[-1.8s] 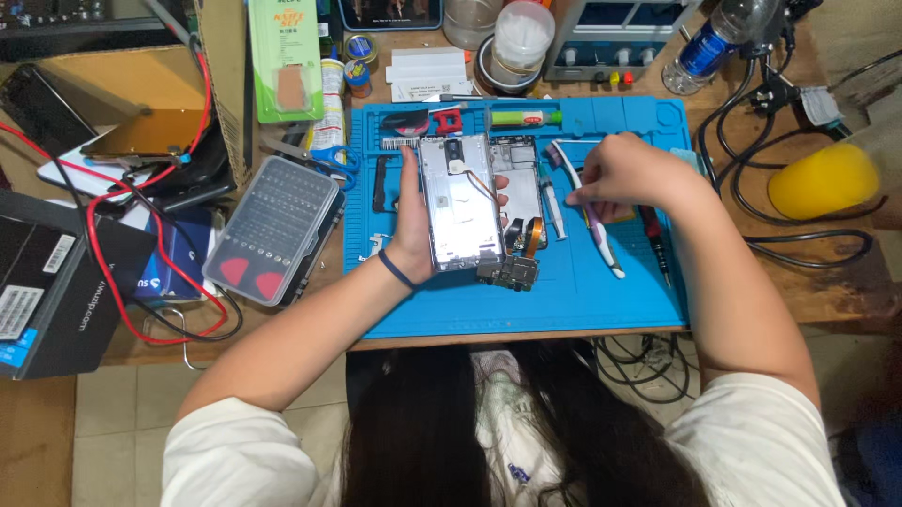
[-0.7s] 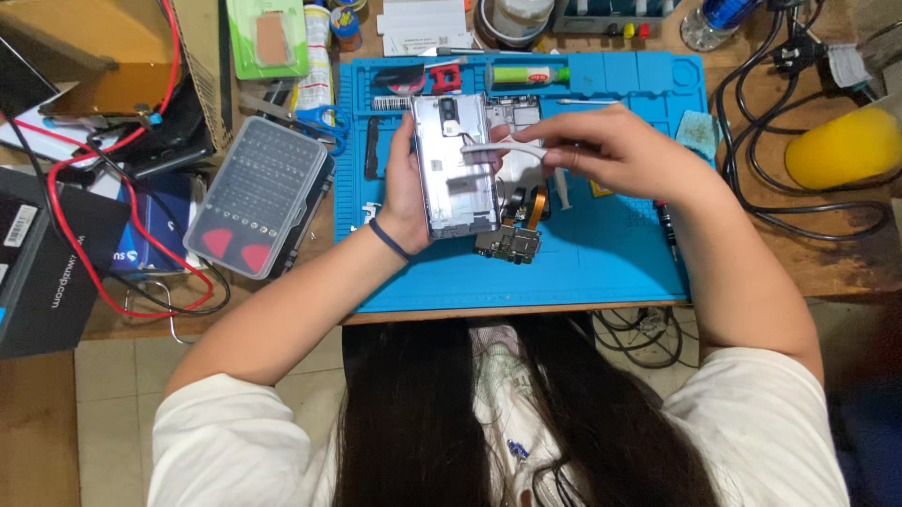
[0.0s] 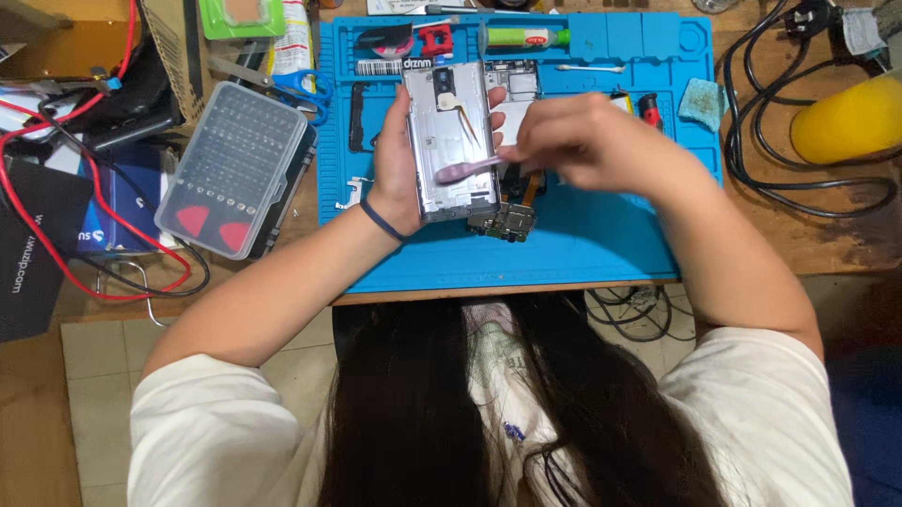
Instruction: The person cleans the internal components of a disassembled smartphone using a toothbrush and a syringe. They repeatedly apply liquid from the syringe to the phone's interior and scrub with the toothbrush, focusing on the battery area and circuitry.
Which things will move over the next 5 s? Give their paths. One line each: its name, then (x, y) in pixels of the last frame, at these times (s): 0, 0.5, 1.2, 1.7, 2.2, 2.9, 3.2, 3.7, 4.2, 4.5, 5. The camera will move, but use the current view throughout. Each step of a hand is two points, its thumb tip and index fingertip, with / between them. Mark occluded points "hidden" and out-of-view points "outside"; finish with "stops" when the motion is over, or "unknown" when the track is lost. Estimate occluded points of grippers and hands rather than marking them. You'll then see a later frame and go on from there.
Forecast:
silver-grey phone back cover: (452, 141) (458, 144) (462, 150) (460, 151) (456, 149) (452, 148) (448, 143) (443, 138) (435, 135) (444, 142) (446, 140)
purple and white toothbrush: (516, 156) (524, 138) (530, 150) (520, 146) (512, 153) (526, 122) (526, 138) (522, 132) (522, 134) (526, 142) (517, 150)
left hand: (401, 84)/(479, 75) (411, 87)/(486, 75) (420, 92)/(494, 87) (418, 96)/(484, 91) (415, 92)/(483, 91) (411, 88)/(477, 85) (406, 85)/(479, 85) (394, 79)/(473, 80) (387, 80)/(462, 69) (398, 87)/(476, 85) (399, 85)/(474, 79)
right hand: (530, 161)/(523, 166) (559, 138)/(530, 145) (543, 149)/(537, 154) (538, 149)/(523, 150) (527, 156)/(512, 160) (543, 128)/(528, 134) (541, 139)/(527, 144) (539, 134)/(531, 143) (529, 139)/(524, 143) (537, 148)/(535, 155) (533, 158)/(530, 164)

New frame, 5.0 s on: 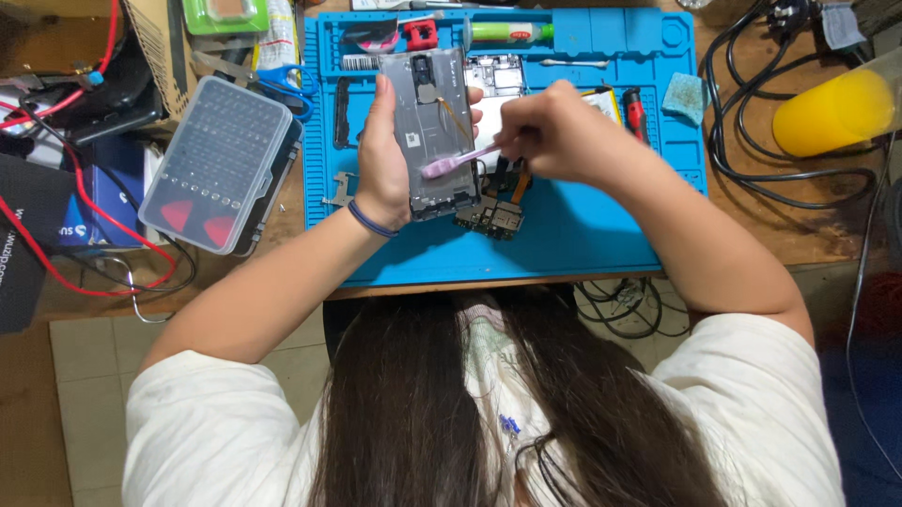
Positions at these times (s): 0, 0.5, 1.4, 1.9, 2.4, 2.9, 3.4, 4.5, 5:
silver-grey phone back cover: (430, 132) (431, 132) (433, 134) (417, 123) (412, 119) (422, 119) (423, 122) (438, 142) (447, 147)
purple and white toothbrush: (502, 144) (499, 133) (505, 146) (509, 137) (491, 142) (503, 115) (495, 121) (521, 130) (514, 125)
left hand: (381, 77)/(457, 72) (382, 79)/(458, 72) (385, 78)/(461, 74) (364, 69)/(443, 57) (367, 56)/(439, 57) (370, 60)/(450, 62) (369, 61)/(451, 60) (385, 75)/(479, 97) (407, 88)/(487, 93)
right hand: (518, 152)/(515, 157) (507, 135)/(503, 140) (509, 153)/(516, 154) (517, 144)/(519, 146) (494, 138)/(505, 147) (525, 107)/(518, 112) (516, 121)/(509, 122) (527, 124)/(523, 134) (522, 118)/(524, 129)

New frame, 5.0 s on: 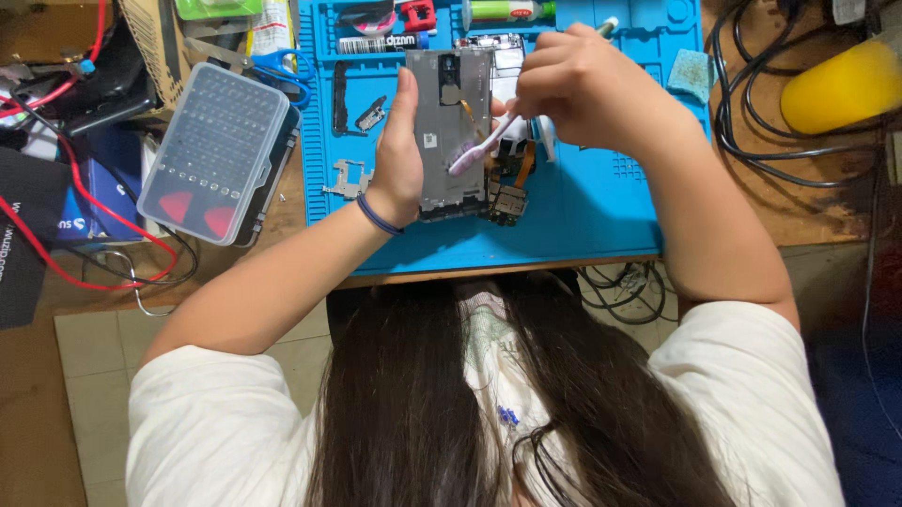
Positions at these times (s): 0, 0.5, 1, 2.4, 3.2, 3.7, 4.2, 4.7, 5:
silver-grey phone back cover: (450, 134) (438, 126) (444, 125) (421, 119) (421, 120) (417, 115) (417, 113) (419, 114) (411, 112)
left hand: (407, 73)/(489, 77) (391, 68)/(479, 80) (393, 73)/(480, 72) (371, 57)/(457, 53) (370, 61)/(454, 57) (361, 57)/(455, 58) (361, 57)/(455, 50) (361, 54)/(455, 55) (356, 55)/(447, 47)
right hand: (525, 103)/(527, 114) (531, 111)/(517, 125) (530, 120)/(517, 121) (530, 99)/(528, 94) (524, 106)/(518, 103) (524, 102)/(520, 96) (525, 113)/(514, 114) (504, 127)/(504, 122) (518, 116)/(513, 114)

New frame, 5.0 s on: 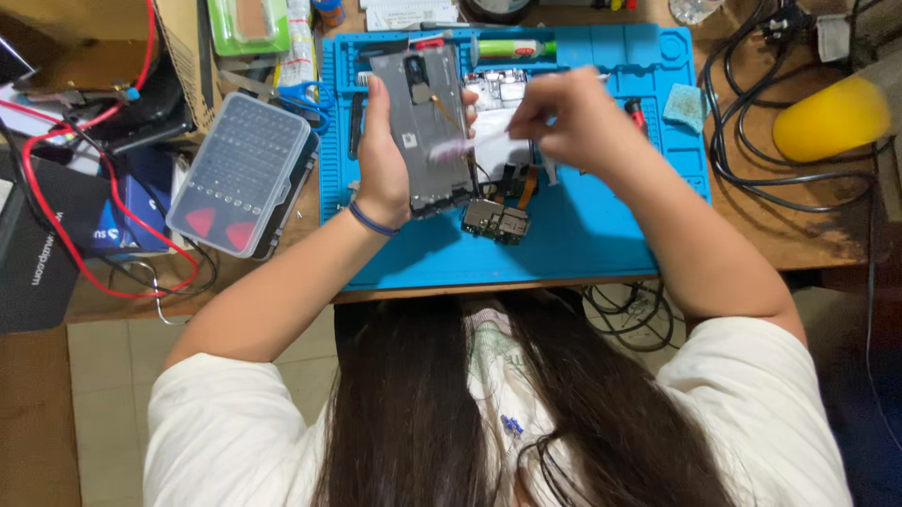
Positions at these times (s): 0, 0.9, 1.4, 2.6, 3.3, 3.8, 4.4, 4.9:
silver-grey phone back cover: (421, 131) (425, 132) (429, 138) (450, 152) (420, 134) (424, 132) (431, 134) (433, 139)
purple and white toothbrush: (510, 132) (505, 137) (517, 122) (512, 147) (559, 75) (548, 73) (543, 80) (540, 93)
left hand: (373, 79)/(455, 73) (375, 82)/(455, 74) (378, 87)/(461, 80) (403, 90)/(480, 101) (376, 67)/(460, 77) (384, 66)/(466, 82) (388, 63)/(470, 86) (393, 66)/(476, 93)
right hand: (521, 137)/(516, 135) (516, 142)/(510, 140) (522, 127)/(528, 122) (519, 156)/(518, 151) (567, 89)/(575, 73) (561, 85)/(559, 65) (551, 90)/(560, 79) (567, 205)/(538, 152)

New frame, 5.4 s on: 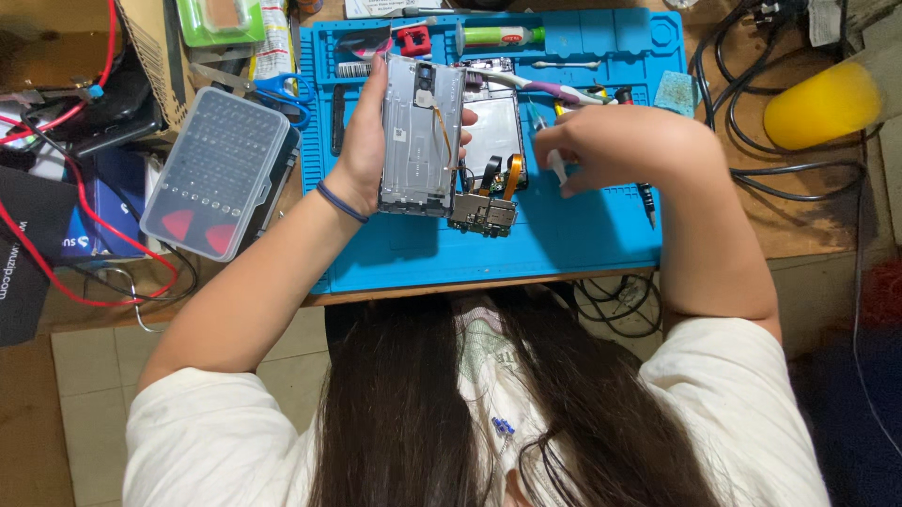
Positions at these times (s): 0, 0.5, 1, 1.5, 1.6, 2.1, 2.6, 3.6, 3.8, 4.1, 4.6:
clear syringe with green needle hub: (554, 158) (546, 171) (501, 195) (498, 204) (499, 204) (498, 209) (496, 209) (498, 211) (504, 213) (510, 213) (515, 213)
left hand: (376, 62)/(464, 87) (384, 66)/(469, 93) (380, 82)/(467, 91) stops
right hand: (571, 195)/(548, 170) (603, 224)/(572, 199) (569, 240)/(534, 225) (564, 244)/(534, 234) (564, 247)/(534, 234) (563, 251)/(531, 238) (557, 249)/(528, 238) (558, 255)/(529, 242) (565, 253)/(535, 241) (571, 255)/(539, 242) (578, 254)/(545, 242)

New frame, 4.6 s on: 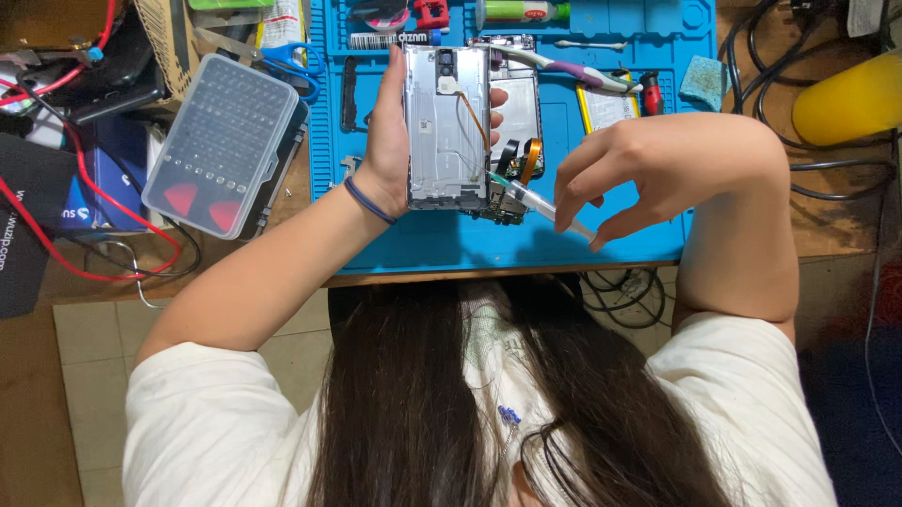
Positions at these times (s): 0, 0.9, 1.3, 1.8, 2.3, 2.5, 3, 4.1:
purple and white toothbrush: (551, 66) (551, 66) (551, 66) (551, 66) (557, 68) (557, 62) (552, 18) (519, 133)
clear syringe with green needle hub: (541, 206) (623, 115) (666, 102) (644, 115) (642, 128) (642, 128) (642, 128) hidden
left hand: (393, 53)/(493, 75) (392, 50)/(488, 68) (391, 49)/(490, 71) (388, 46)/(487, 71) (389, 43)/(478, 61) (386, 42)/(480, 63) (384, 43)/(485, 64) (376, 56)/(464, 48)
right hand: (599, 249)/(565, 235) (624, 170)/(620, 149) (647, 144)/(652, 130) (634, 146)/(635, 132) (588, 93)/(600, 66) (582, 87)/(600, 65) (578, 72)/(560, 11) (552, 128)/(507, 133)

